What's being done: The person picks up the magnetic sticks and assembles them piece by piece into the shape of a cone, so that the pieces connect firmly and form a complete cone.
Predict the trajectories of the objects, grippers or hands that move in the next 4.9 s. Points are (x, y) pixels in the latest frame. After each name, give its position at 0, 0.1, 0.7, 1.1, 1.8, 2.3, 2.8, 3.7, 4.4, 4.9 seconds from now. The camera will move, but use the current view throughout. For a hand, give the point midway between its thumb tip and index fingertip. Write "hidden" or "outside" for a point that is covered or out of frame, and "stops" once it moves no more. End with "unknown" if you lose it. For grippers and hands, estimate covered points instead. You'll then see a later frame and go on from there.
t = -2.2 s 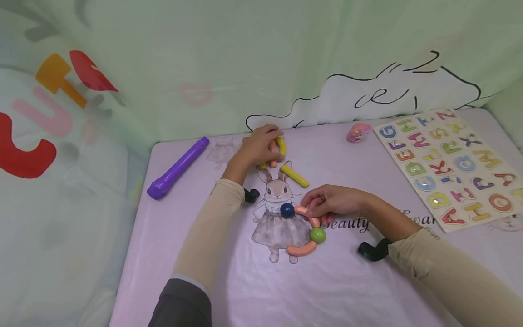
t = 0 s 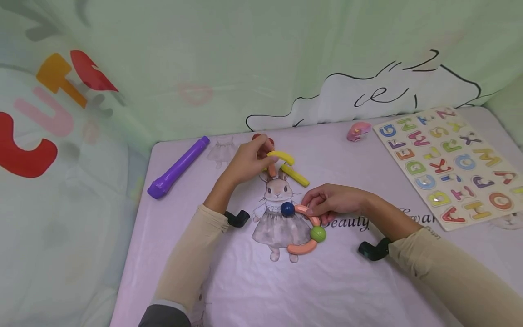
yellow curved magnetic stick: (281, 155) (279, 160) (269, 188) (265, 196) (270, 201) (273, 211) (275, 211) (276, 205) stops
left hand: (288, 155) (288, 157) (274, 188) (277, 198) (282, 206) (286, 214) (289, 214) (291, 208) stops

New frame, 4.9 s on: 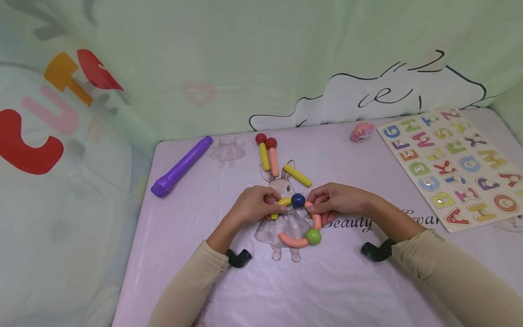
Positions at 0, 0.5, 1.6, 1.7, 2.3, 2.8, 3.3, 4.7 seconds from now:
red magnetic ball: (261, 138) (261, 138) (261, 138) (262, 139) (257, 141) (251, 140) (254, 147) (257, 206)
left hand: (295, 205) (278, 185) (270, 133) (272, 133) (274, 143) (271, 141) (275, 148) (280, 216)

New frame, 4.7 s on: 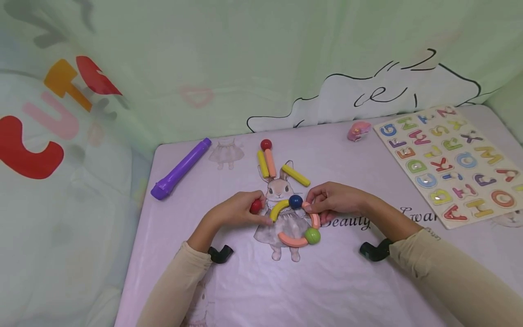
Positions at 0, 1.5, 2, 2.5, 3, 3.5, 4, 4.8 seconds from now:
magnetic assembly of pink curved sticks with green and blue balls: (313, 233) (311, 233) (310, 233) (308, 232) (299, 235) (299, 234) (295, 238) (288, 242)
yellow curved magnetic stick: (278, 208) (278, 206) (279, 195) (280, 197) (283, 199) (282, 199) (290, 200) (299, 207)
red magnetic ball: (256, 206) (260, 227) (262, 216) (264, 214) (264, 212) (264, 219) (266, 213) (270, 209)
left hand: (279, 217) (282, 229) (282, 215) (285, 209) (284, 212) (281, 229) (284, 223) (291, 217)
right hand: (317, 210) (317, 210) (317, 209) (318, 207) (322, 213) (304, 196) (309, 203) (316, 212)

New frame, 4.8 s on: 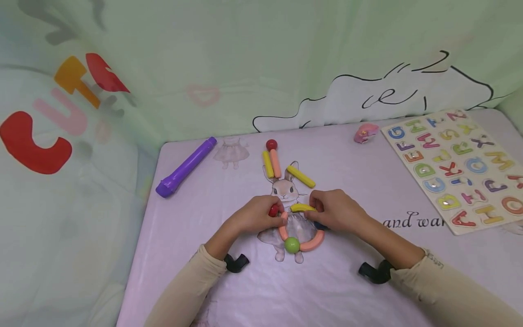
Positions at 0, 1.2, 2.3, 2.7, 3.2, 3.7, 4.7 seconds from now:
yellow curved magnetic stick: (304, 208) (308, 205) stops
red magnetic ball: (275, 210) (280, 205) (283, 200) (288, 206) stops
left hand: (296, 218) (297, 209) (301, 202) (305, 209) (305, 206) (301, 202) (292, 215)

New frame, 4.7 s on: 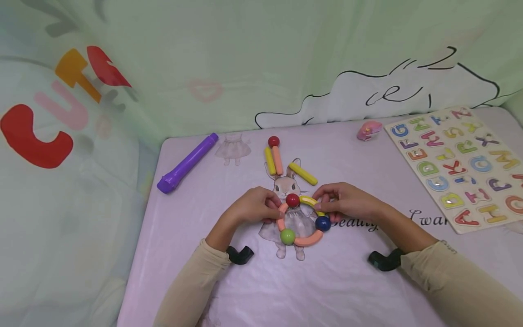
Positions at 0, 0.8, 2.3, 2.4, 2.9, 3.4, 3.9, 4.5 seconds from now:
magnetic assembly of pink curved sticks with green and blue balls: (288, 236) (284, 229) stops
right hand: (324, 204) (324, 205) (323, 202) (325, 198) (324, 175) (320, 178) (321, 180) (324, 180)

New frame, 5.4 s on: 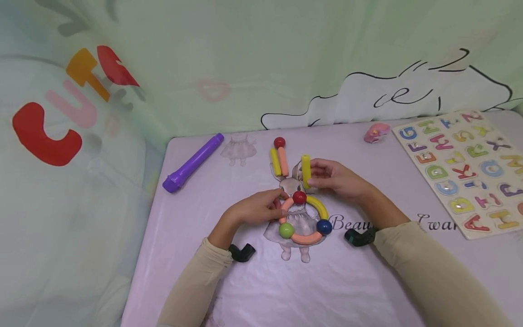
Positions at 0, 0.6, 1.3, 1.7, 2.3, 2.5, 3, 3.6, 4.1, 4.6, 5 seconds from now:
magnetic assembly of pink curved sticks with green and blue balls: (287, 230) (286, 230) (286, 230) (286, 230) (287, 230) (287, 230) (274, 217) (273, 204) (277, 198) stops
yellow curved magnetic stick: (319, 205) (319, 205) (319, 205) (319, 205) (319, 205) (320, 207) (315, 217) (308, 221) (305, 227) stops
red magnetic ball: (299, 198) (299, 198) (299, 198) (299, 198) (299, 198) (298, 199) (301, 199) (305, 201) (310, 208) stops
yellow straight magnetic stick: (306, 172) (306, 179) (304, 182) (304, 183) (302, 185) (301, 186) (305, 189) (312, 188) (318, 196) stops
left hand: (300, 208) (300, 208) (300, 208) (300, 208) (300, 207) (299, 208) (295, 197) (288, 199) (289, 193) (282, 159) (284, 162)
right hand: (315, 176) (313, 182) (313, 186) (312, 187) (309, 192) (309, 192) (312, 195) (317, 199) (324, 205) stops

